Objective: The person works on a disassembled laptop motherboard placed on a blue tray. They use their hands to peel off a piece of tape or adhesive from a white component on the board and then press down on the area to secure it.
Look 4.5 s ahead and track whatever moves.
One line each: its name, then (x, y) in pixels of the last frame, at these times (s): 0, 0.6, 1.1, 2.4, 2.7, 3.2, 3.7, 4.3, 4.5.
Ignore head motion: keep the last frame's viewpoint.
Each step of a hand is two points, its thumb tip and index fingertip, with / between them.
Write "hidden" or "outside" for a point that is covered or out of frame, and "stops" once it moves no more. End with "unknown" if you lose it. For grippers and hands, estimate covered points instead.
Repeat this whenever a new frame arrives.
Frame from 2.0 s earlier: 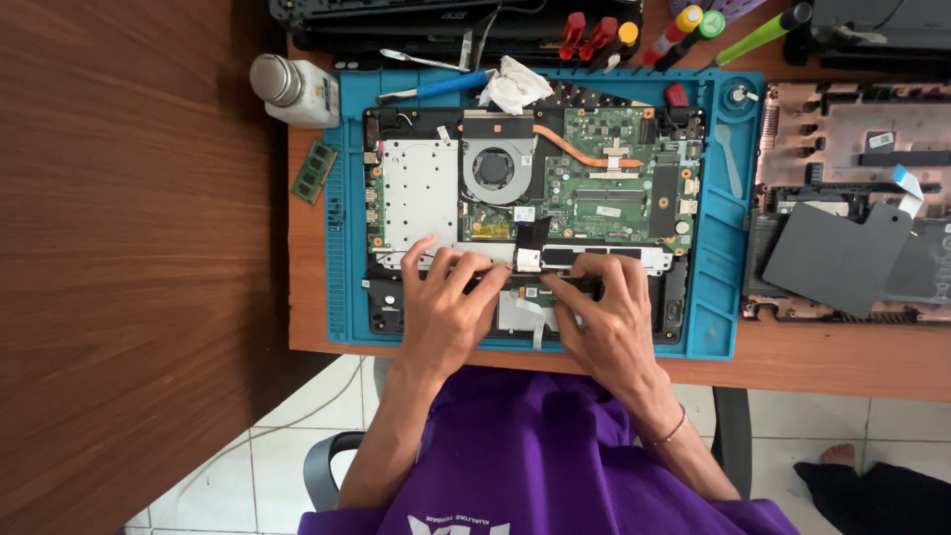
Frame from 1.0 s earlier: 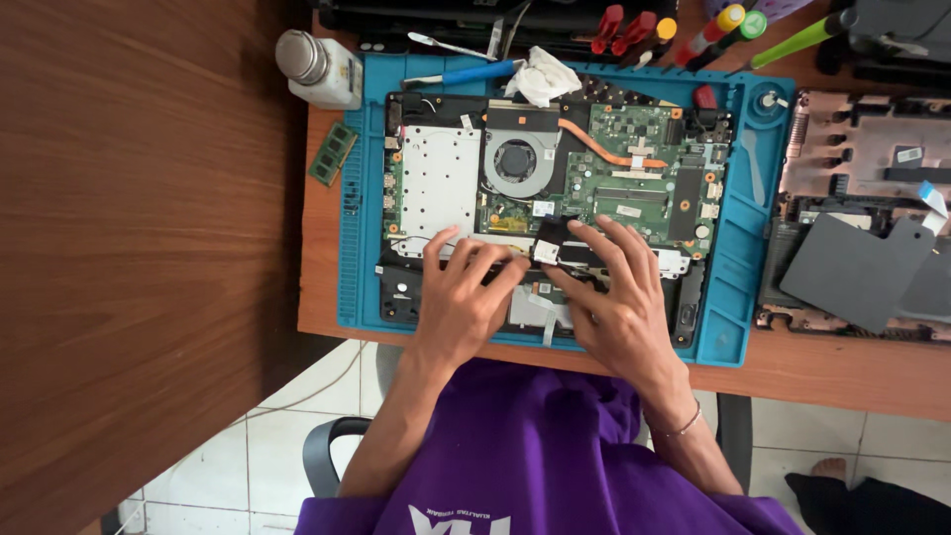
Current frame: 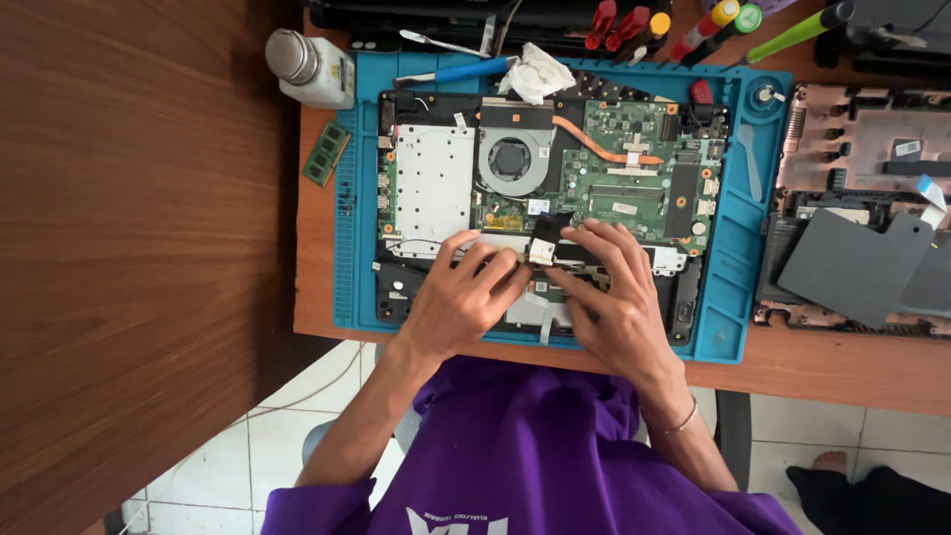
left hand: (513, 282)/(521, 266) (501, 275)/(517, 271) (494, 266)/(514, 260) (506, 269)/(521, 250) (493, 286)/(511, 266) (491, 284)/(516, 267) (503, 276)/(515, 264) stops
right hand: (577, 295)/(548, 272) (571, 303)/(548, 279) (573, 299)/(545, 279) (565, 310)/(543, 274) (568, 307)/(543, 276) (570, 306)/(543, 273) stops

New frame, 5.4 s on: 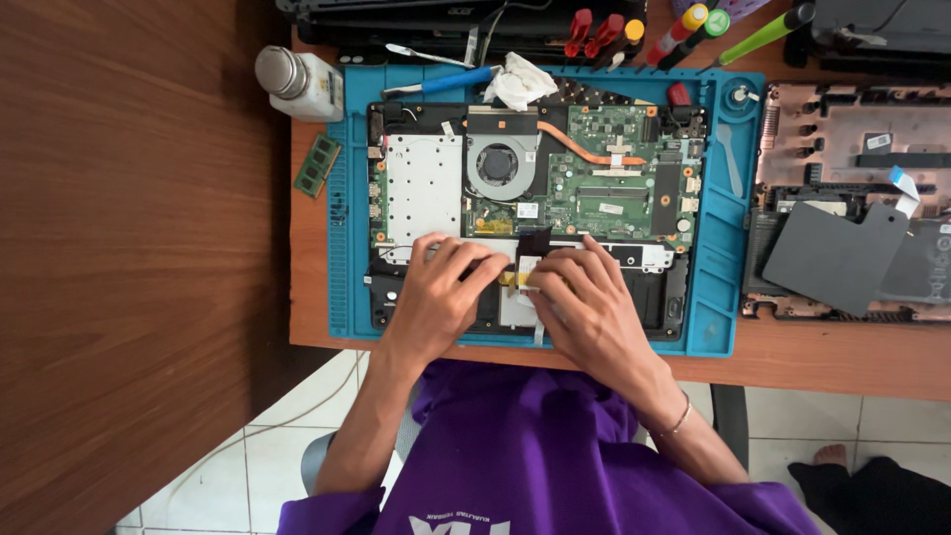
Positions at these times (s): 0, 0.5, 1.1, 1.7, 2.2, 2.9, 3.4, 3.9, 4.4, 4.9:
left hand: (480, 275)/(501, 260) (479, 275)/(498, 254) (472, 278)/(495, 261) (469, 287)/(474, 270) (477, 286)/(469, 287) (475, 280)/(469, 277) (473, 275)/(468, 268) (475, 272)/(469, 267) (472, 271)/(467, 267) (448, 280)/(468, 261)
right hand: (532, 296)/(532, 279) (539, 304)/(516, 275) (540, 304)/(515, 275) (533, 301)/(511, 269) (534, 302)/(510, 270) (538, 305)/(508, 268) (538, 306)/(505, 265) (528, 300)/(510, 265) (498, 269)/(490, 251) (504, 274)/(495, 263)

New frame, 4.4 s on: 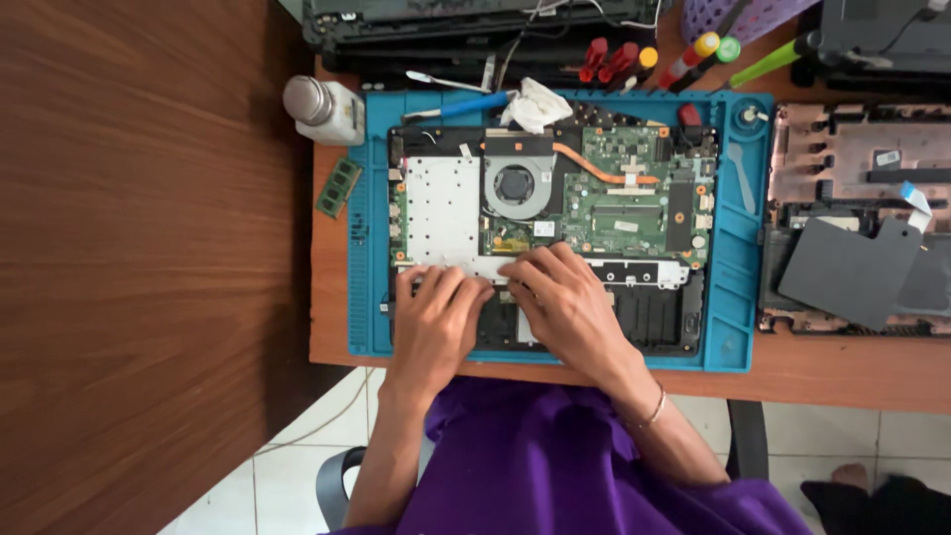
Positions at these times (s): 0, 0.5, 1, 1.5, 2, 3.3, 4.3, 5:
yellow translucent tape: (515, 296) (515, 296) (515, 296) (515, 296) (508, 296) (536, 297) (529, 291) (511, 301)
left hand: (489, 289)/(484, 286) (465, 298)/(485, 279) (467, 293)/(486, 282) (486, 286)/(482, 285) (492, 285)/(486, 286) (469, 290)/(462, 289) (467, 293)/(472, 289) (472, 285)/(465, 282)
right hand: (514, 287)/(507, 269) (520, 292)/(512, 281) (520, 290)/(517, 285) (518, 302)/(511, 291) (521, 295)/(518, 285) (521, 286)/(521, 278) (523, 304)/(500, 285) (514, 310)/(488, 287)

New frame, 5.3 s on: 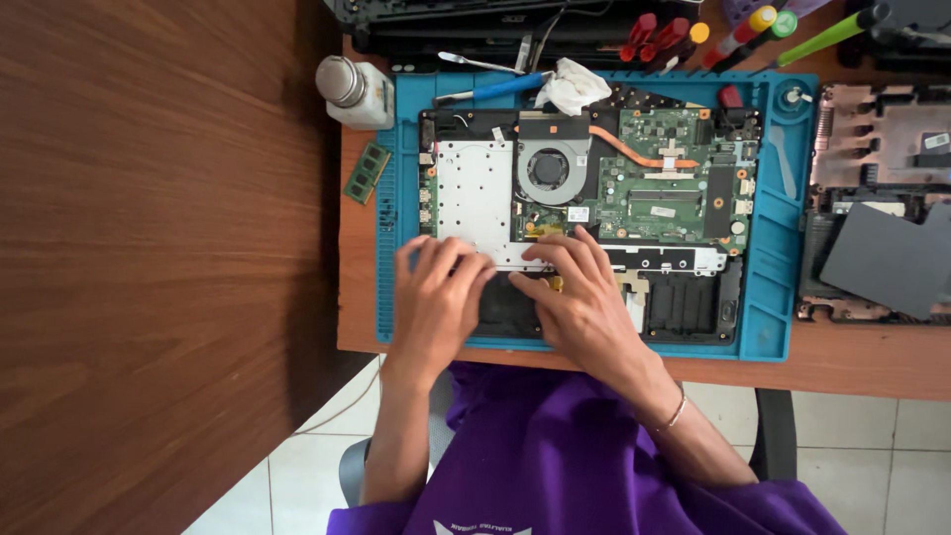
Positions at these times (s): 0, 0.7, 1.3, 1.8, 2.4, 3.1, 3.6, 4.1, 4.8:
thin speaker wire: (504, 270) (476, 268) (464, 270) (460, 272) (456, 269) (460, 269) (472, 270) stops
left hand: (492, 269)/(488, 265) (441, 268)/(430, 265) (432, 276)/(421, 277) (430, 283)/(417, 280) (431, 288)/(418, 285) (463, 297)/(456, 287) (462, 295)/(466, 277) (463, 285)/(467, 273) (473, 295)/(471, 289)
right hand: (542, 304)/(514, 276) (541, 315)/(514, 275) (528, 316)/(496, 273) (526, 316)/(490, 275) stops

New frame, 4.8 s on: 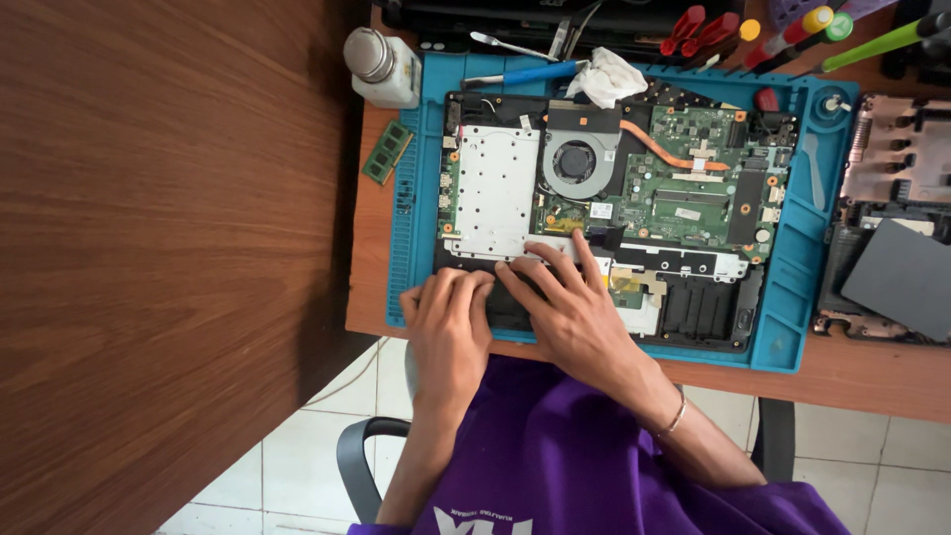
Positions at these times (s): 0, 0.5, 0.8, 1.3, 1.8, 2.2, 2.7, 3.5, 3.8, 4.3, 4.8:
left hand: (488, 287)/(486, 280) (482, 280)/(482, 268) (483, 278)/(486, 266) (471, 294)/(477, 276) (478, 286)/(480, 275) (476, 278)/(476, 272) (481, 276)/(481, 270) (481, 304)/(481, 296) (477, 304)/(477, 294) (473, 310)/(473, 303) (472, 326)/(477, 312)
right hand: (537, 309)/(503, 261) (538, 307)/(503, 262) (539, 310)/(503, 260) (537, 307)/(498, 262) (542, 298)/(499, 259) (545, 298)/(500, 260) (546, 300)/(499, 259) (541, 295)/(495, 262) (543, 296)/(496, 263) (538, 304)/(494, 278) (534, 316)/(487, 291)

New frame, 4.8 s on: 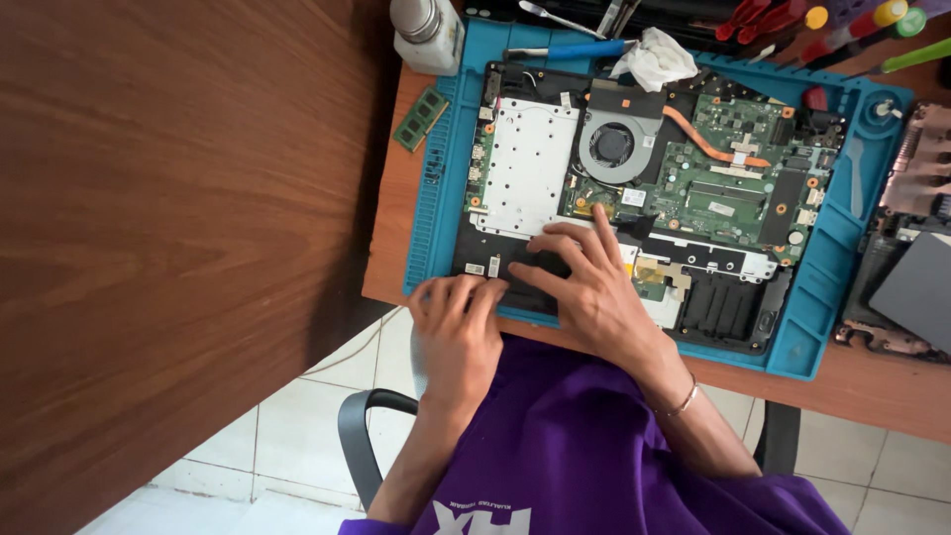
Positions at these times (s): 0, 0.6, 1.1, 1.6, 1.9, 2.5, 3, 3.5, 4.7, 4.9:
black laptop speaker: hidden hidden hidden hidden (429, 307) (456, 266) (476, 299) (471, 295) (482, 306) (482, 311)
left hand: (492, 298)/(500, 285) (490, 297)/(494, 283) (488, 309)/(487, 300) (469, 332)/(463, 310) (441, 303)/(440, 279) (460, 268)/(455, 247) (469, 292)/(476, 277) (462, 285)/(466, 274) (474, 296)/(479, 286) (474, 303)/(479, 292)
right hand: (556, 295)/(512, 265) (526, 318)/(512, 279) (517, 324)/(502, 279) (535, 317)/(507, 285) (542, 323)/(508, 290) (547, 322)/(508, 294) (557, 319)/(513, 289) (549, 318)/(512, 294) stops

